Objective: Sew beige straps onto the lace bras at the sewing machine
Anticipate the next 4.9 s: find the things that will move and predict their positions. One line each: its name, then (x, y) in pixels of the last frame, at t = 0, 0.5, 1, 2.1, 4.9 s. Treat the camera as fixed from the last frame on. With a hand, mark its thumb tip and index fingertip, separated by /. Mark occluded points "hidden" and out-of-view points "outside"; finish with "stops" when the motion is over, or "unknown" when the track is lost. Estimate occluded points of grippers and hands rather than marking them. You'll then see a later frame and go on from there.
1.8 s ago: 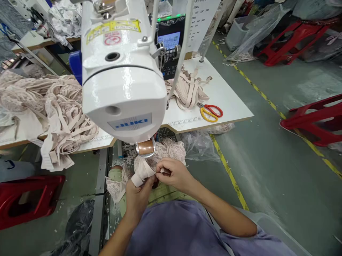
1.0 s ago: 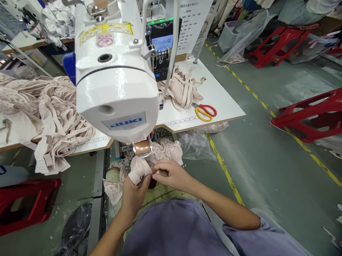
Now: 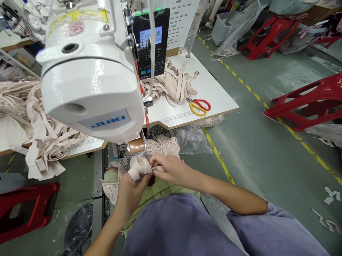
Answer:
beige lace bra with strap: (152, 155) (152, 155) (148, 158) (144, 157) (149, 153)
left hand: (150, 173)/(152, 172) (149, 171)/(148, 175) (148, 170)/(147, 176) (137, 167)/(137, 154) (142, 159)/(135, 143)
right hand: (156, 171)/(152, 168) (152, 173)/(152, 173) (152, 171)/(152, 174) (142, 146)/(148, 144) (138, 126)/(132, 123)

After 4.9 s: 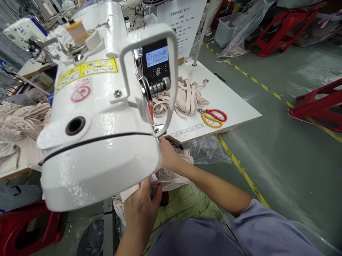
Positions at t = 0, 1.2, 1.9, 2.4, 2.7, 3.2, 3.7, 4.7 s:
beige lace bra with strap: (163, 178) (174, 178) (174, 180) (170, 181) (174, 175) (176, 179) (176, 180) (168, 187)
red and yellow scissors: (211, 117) (211, 117) (211, 117) (211, 117) (211, 117) (207, 115) (205, 191) (197, 210)
left hand: (155, 183)/(147, 166) (188, 221)/(167, 193) (168, 195)/(171, 210) (163, 199)/(167, 211) (162, 192)/(164, 204) (160, 198)/(159, 197) (163, 192)/(160, 192) (156, 199)/(161, 205)
right hand: (149, 147)/(143, 143) (173, 189)/(172, 189) (172, 196)/(173, 199) (168, 199)/(163, 189) (166, 200)/(162, 198) (211, 114)/(212, 111) (212, 204)/(207, 185) (203, 227)/(193, 207)

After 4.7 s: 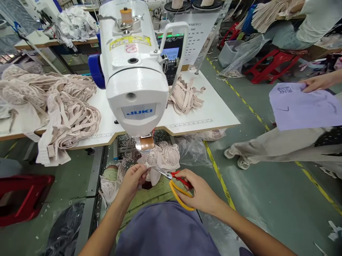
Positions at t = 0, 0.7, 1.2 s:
red and yellow scissors: (176, 183) (166, 180) (182, 149)
right hand: (179, 191)/(174, 177) (168, 183)/(165, 174) (183, 154)/(182, 147)

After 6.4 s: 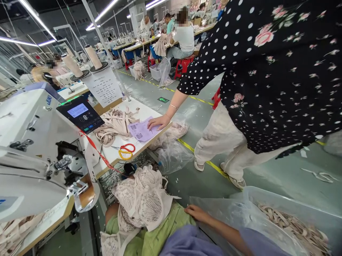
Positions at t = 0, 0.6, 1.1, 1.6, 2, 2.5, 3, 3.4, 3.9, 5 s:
black smartphone: hidden hidden (139, 186) (150, 173) (147, 168) (148, 164) (148, 165) (149, 166) (149, 158) (143, 130)

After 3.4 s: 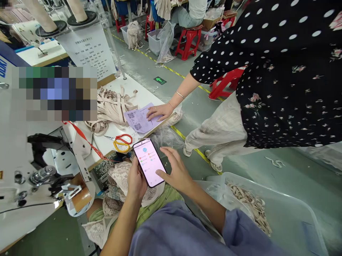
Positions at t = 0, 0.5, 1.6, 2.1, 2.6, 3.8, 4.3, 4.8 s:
black smartphone: (150, 163) (152, 156) (150, 128) (149, 137) (149, 142) (156, 151) (157, 152) (156, 157)
left hand: (137, 156)/(143, 152) (139, 148)/(144, 143) (132, 120)/(141, 111) (133, 129)/(139, 121) (134, 134)/(141, 126) (138, 142)/(147, 135) (141, 142)/(148, 136) (140, 148)/(147, 141)
right hand: (157, 171)/(158, 150) (163, 151)/(162, 133) unknown

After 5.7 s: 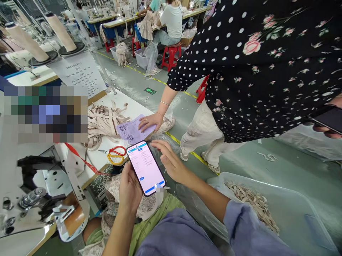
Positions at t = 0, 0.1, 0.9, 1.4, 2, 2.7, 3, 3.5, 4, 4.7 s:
right hand: (163, 156)/(151, 145) (163, 156)/(151, 145) (163, 155)/(153, 144) (153, 161)/(145, 148) (156, 152)/(150, 144) (150, 156)/(148, 146) (151, 157)/(150, 147) (153, 163)/(149, 151) (151, 158)/(148, 147) (155, 177)/(149, 156)

